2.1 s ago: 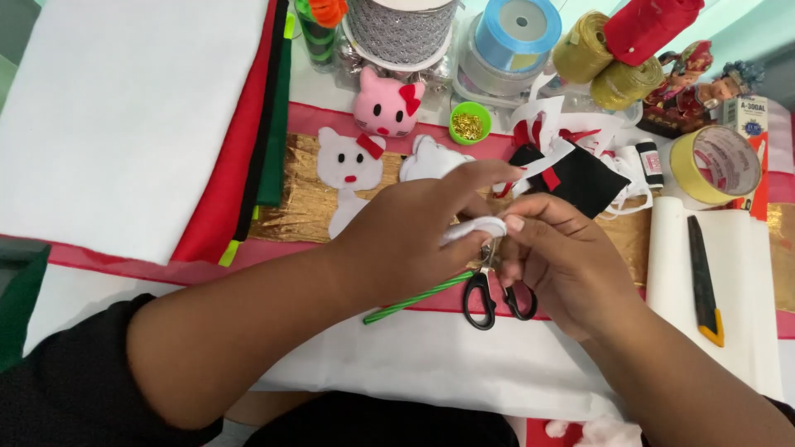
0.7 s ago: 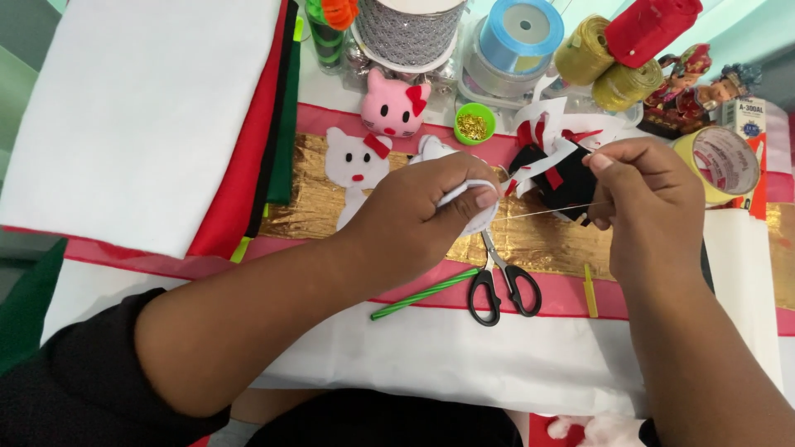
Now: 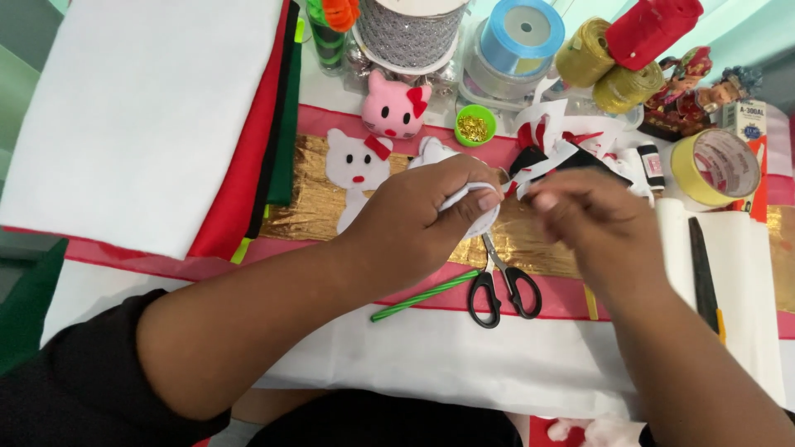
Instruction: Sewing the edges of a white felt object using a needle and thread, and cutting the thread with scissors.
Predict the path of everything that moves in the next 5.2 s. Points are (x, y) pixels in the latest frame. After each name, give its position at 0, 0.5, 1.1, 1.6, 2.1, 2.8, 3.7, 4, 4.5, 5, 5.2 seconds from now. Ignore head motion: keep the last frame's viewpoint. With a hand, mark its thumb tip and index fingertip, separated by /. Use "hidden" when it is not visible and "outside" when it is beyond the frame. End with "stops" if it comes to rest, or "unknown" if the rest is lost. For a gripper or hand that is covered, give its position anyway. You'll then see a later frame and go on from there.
white felt cat-head piece: (478, 207) (483, 218) (485, 223) (485, 224) (485, 224) (487, 227) (487, 228) (488, 227) (483, 223) stops
sewing needle with white thread: (524, 199) (496, 241) (496, 244) (495, 245) (496, 245) (498, 246) (499, 246) (499, 245) (498, 238) (498, 239) (525, 232)
left hand: (489, 192)/(497, 205) (495, 199)/(495, 214) (498, 203)/(501, 216) (499, 203)/(502, 219) (498, 206)/(503, 217) (499, 211)/(506, 216) (499, 212)/(504, 219) (502, 213)/(506, 214) (493, 208)/(491, 218) stops
right hand: (542, 199)/(535, 192) (506, 245)/(496, 243) (500, 246)/(488, 246) (500, 248)/(490, 251) (499, 246)/(492, 253) (499, 249)/(489, 255) (500, 250)/(492, 254) (502, 250)/(495, 233) (504, 248)/(504, 207) (500, 256)/(497, 242) (528, 245)/(533, 232)

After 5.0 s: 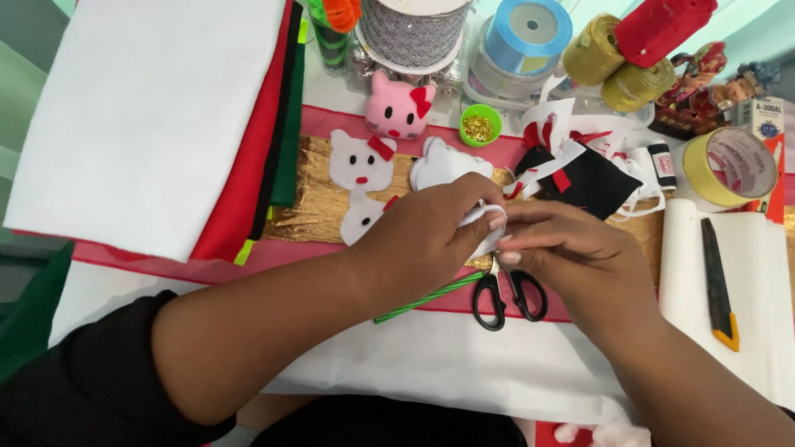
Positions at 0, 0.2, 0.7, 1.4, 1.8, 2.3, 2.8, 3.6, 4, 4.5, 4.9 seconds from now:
white felt cat-head piece: (487, 227) (485, 226) (476, 218) (473, 210) (477, 215) (484, 223) (486, 224) (487, 227) (489, 236) stops
sewing needle with white thread: (502, 242) (529, 236) (655, 147) (493, 221) (491, 233) (493, 239) (501, 230) (497, 236) (507, 230) (521, 212) (658, 152)
left hand: (499, 215)/(495, 217) (494, 213)/(492, 215) (483, 206)/(476, 214) (481, 198)/(469, 208) (473, 215)/(476, 206) (487, 219)/(483, 213) (481, 227)/(485, 216) (489, 231)/(487, 219) (481, 248)/(499, 223) (476, 235)/(501, 224) (487, 228)/(506, 227)
right hand: (504, 259)/(501, 246) (533, 248)/(538, 235) (671, 154)/(691, 153) (506, 230)/(489, 211) (497, 244)/(476, 245) (490, 248)/(481, 267) (493, 241)/(485, 259) (489, 248)/(484, 265) (502, 239)/(503, 237) (532, 218)/(526, 216) (683, 142)/(682, 151)

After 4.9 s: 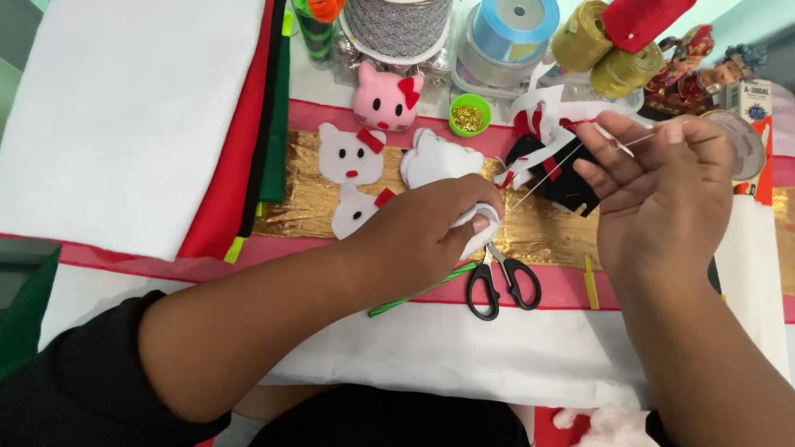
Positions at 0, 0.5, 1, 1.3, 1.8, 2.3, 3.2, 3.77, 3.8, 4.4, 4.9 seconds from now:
sewing needle with white thread: (646, 137) (533, 193) (501, 217) (500, 218) (501, 223) (494, 222) (658, 171) (494, 225) (494, 226) (505, 220) (505, 221)
left hand: (477, 218)/(496, 217) (488, 199)/(487, 211) (488, 199)/(487, 206) (487, 200)/(486, 208) (489, 206)/(491, 204) (487, 212)/(478, 212) (468, 203)/(455, 216) (479, 200)/(464, 218) (479, 200)/(465, 220) (466, 203)/(494, 204) (487, 202)/(490, 202)
right hand: (670, 126)/(669, 135) (549, 182)/(537, 189) (508, 224)/(498, 218) (508, 225)/(499, 224) (507, 233)/(497, 227) (497, 237)/(498, 217) (660, 170)/(679, 168) (502, 231)/(499, 231) (498, 231)/(497, 232) (508, 228)/(511, 228) (506, 230)/(511, 232)

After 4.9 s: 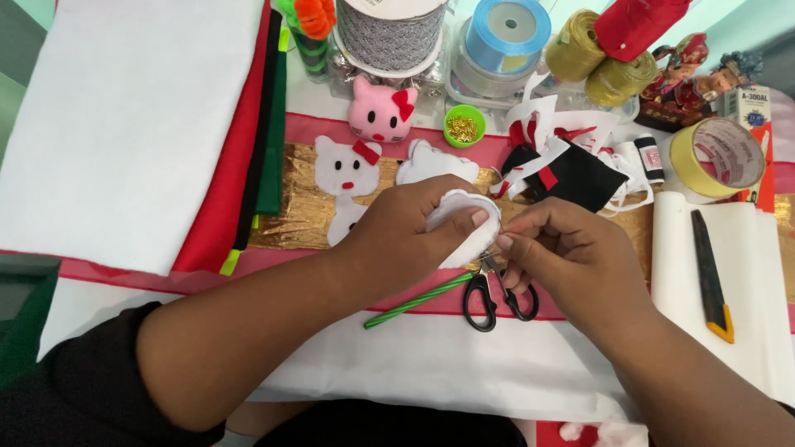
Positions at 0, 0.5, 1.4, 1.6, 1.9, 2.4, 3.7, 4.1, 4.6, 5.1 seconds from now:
white felt cat-head piece: (467, 227) (471, 225) (472, 230) (470, 231) (465, 226) (457, 214) (461, 213) (463, 216) (469, 224) (465, 230)
sewing needle with white thread: (499, 232) (498, 232) (505, 232) (501, 226) (621, 164) (679, 154) (492, 227) (492, 228) (495, 233) (489, 225)
left hand: (479, 214)/(484, 213) (480, 223)/(488, 219) (465, 244)/(494, 220) (462, 242)/(492, 219) (470, 231)/(483, 226) (454, 209)/(461, 230) (476, 202)/(480, 216) (481, 207)/(483, 224) (485, 218)/(491, 213) (473, 222)/(479, 223)
right hand: (501, 241)/(506, 243) (501, 239)/(502, 244) (517, 218)/(506, 197) (511, 223)/(508, 223) (628, 158)/(637, 166) (698, 150)/(704, 148) (505, 235)/(494, 233) (504, 237)/(492, 234) (505, 242)/(504, 223) (494, 231)/(494, 221)

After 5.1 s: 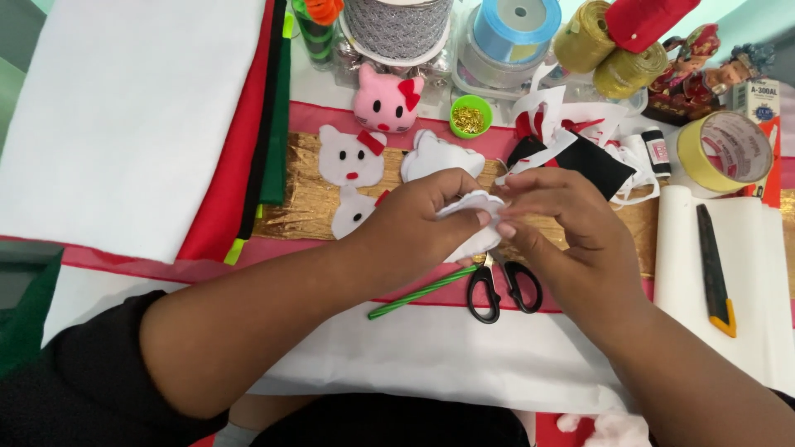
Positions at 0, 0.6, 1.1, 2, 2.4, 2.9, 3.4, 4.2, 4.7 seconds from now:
white felt cat-head piece: (475, 223) (463, 211) (448, 196) (437, 182) (434, 167) (434, 167) (436, 170) (431, 165) (409, 142)
sewing needle with white thread: (501, 219) (724, 144) (602, 153) (569, 175) (569, 175) (569, 175) (552, 185) (526, 200) (557, 171)
black-handled scissors: (497, 271) (497, 271) (497, 271) (507, 278) (504, 271) (528, 265) (521, 259) stops
left hand: (483, 216)/(488, 217) (456, 206)/(469, 203) (432, 201)/(435, 210) (445, 191)/(420, 208) (448, 175)/(424, 194) (446, 174)/(427, 191) (452, 180)/(441, 195) (427, 163)/(456, 142) (408, 132)/(431, 114)
right hand: (504, 225)/(505, 214) (750, 139)/(752, 145) (617, 140)/(653, 110) (509, 302)/(526, 268) (510, 291)/(502, 263) (544, 287)/(534, 262) (569, 190)/(553, 167) (537, 201)/(528, 180) (566, 168)/(563, 163)

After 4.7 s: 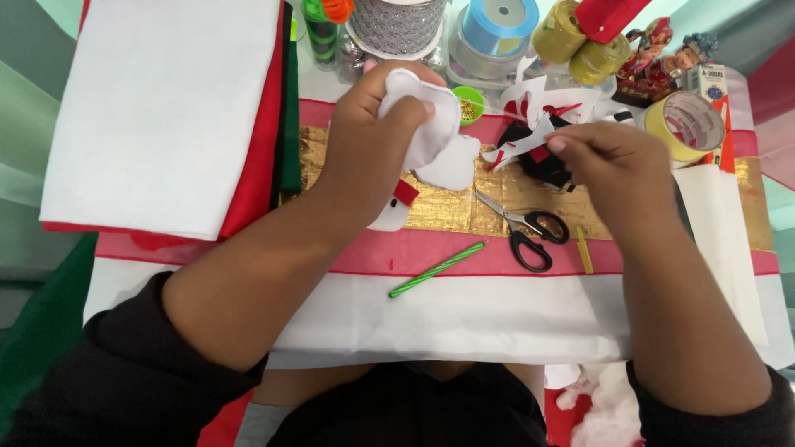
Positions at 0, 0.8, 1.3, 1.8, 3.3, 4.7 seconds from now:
white felt cat-head piece: (422, 118) (452, 158) (448, 156) (448, 177) (453, 190) (463, 181)
sewing needle with white thread: (547, 142) (480, 147) (482, 149) (477, 169) (490, 137) (472, 150)
left hand: (421, 109)/(441, 93) (464, 121)/(485, 138) (435, 108)/(426, 136) (438, 145)/(435, 167) (464, 145)/(486, 124) (461, 146)/(482, 124)
right hand: (553, 142)/(550, 138) (504, 137)/(481, 154) (500, 144)/(492, 137) (488, 164)/(476, 166) (506, 149)/(492, 147) (471, 159)/(472, 164)

